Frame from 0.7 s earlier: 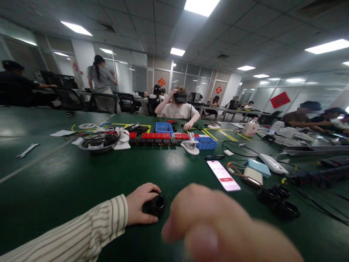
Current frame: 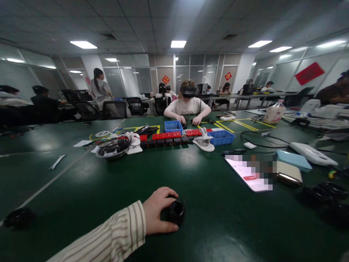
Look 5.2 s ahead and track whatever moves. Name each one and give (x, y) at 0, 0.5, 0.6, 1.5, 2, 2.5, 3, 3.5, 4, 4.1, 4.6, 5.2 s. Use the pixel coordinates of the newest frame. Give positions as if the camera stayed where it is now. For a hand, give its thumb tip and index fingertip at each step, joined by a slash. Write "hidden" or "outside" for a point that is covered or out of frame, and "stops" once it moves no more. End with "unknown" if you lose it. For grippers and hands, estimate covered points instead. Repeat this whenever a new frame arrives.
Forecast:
black cylindrical camera lens: (175, 212) (176, 212) (175, 212) (176, 212) (168, 218) (176, 217) (169, 216) (175, 221) (176, 220) (176, 217) (168, 220) (174, 221)
left hand: (176, 233)/(181, 207) (180, 239)/(179, 201) (180, 234)/(178, 205) (177, 239)/(178, 202) (174, 230)/(180, 212) (181, 240)/(179, 209) (177, 240)/(181, 212) (175, 234)/(180, 213) (179, 244)/(184, 203) (180, 245)/(183, 204) (176, 240)/(183, 216) (180, 240)/(180, 216)

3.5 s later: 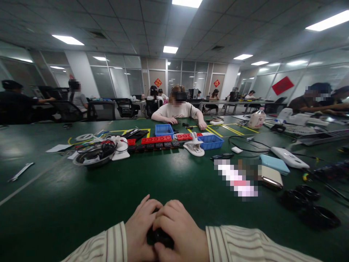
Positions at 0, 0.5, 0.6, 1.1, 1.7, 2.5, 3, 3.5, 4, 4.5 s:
black cylindrical camera lens: (160, 237) (161, 237) (162, 232) (153, 237) (160, 237) (160, 234) (151, 238) (159, 234) (157, 245) (153, 239)
left hand: (160, 251)/(167, 226) outside/(171, 214) outside/(170, 215) (161, 260)/(170, 229) (165, 259)/(167, 230) (166, 252)/(167, 222) (161, 256)/(170, 222) (164, 253)/(167, 226) (165, 258)/(169, 219) (163, 254)/(170, 227)
right hand: (153, 248)/(154, 234) (152, 256)/(152, 233) (149, 253)/(156, 224) outside/(151, 260) (146, 258)/(156, 231) (144, 256)/(160, 225) (149, 255)/(151, 249) (148, 252)/(159, 225) (151, 251)/(149, 237) (151, 251)/(153, 239)

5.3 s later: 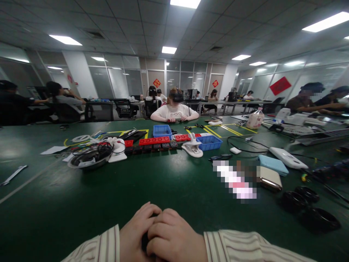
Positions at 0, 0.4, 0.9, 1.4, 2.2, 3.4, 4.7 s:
black cylindrical camera lens: (148, 245) (155, 252) (154, 246) (156, 246) (148, 247) (156, 244) (147, 242)
left hand: (160, 261)/(167, 233) outside/(167, 220) outside/(166, 233) (161, 261)/(166, 218) outside/(169, 222) outside/(166, 232) outside/(166, 240)
right hand: (145, 261)/(148, 251) outside/(144, 243) (146, 259)/(149, 241) outside/(145, 233) outside/(144, 257) outside/(152, 235) outside

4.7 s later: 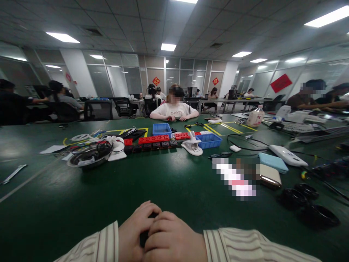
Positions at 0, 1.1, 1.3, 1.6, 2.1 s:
black cylindrical camera lens: (146, 239) (145, 243) (151, 254) (155, 245) (146, 242)
left hand: (159, 261)/(165, 237) outside/(168, 226) outside/(168, 217) outside/(166, 229) (158, 259)/(167, 226)
right hand: outside/(141, 260) outside (142, 257)/(141, 246) outside/(150, 234) outside/(140, 261)

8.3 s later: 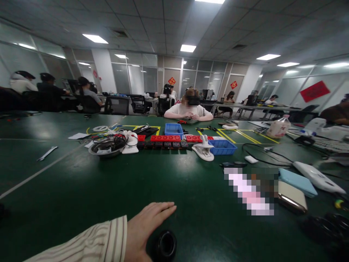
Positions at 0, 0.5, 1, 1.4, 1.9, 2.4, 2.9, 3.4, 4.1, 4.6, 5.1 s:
black cylindrical camera lens: (164, 245) (154, 237) (159, 243) (152, 240) (153, 237) (162, 231) (154, 233) (163, 240) (153, 238) (159, 248) (152, 249)
left hand: outside/(175, 209) (159, 255)/(168, 230) outside/(173, 224) (161, 259)/(170, 227) (164, 258)/(170, 234) (168, 255)/(171, 225) (167, 254)/(169, 240) outside/(173, 225) (163, 257)/(171, 227) (159, 253)/(168, 232) outside/(174, 224)
right hand: (127, 260)/(121, 246) (148, 228)/(158, 228) (155, 239)/(157, 225) (153, 244)/(151, 238) (158, 241)/(155, 234) unknown

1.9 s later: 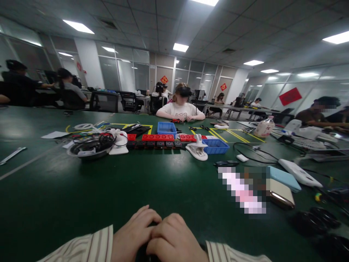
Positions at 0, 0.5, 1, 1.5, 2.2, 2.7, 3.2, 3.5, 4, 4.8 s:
black cylindrical camera lens: (145, 253) (155, 243) (146, 247) (157, 256) (145, 254) outside outside outside outside outside
left hand: outside/(164, 245) outside/(166, 234) outside/(163, 251) outside/(168, 234) outside/(166, 236) outside/(162, 243) outside/(169, 233) outside/(165, 241) outside/(165, 251) outside/(167, 251)

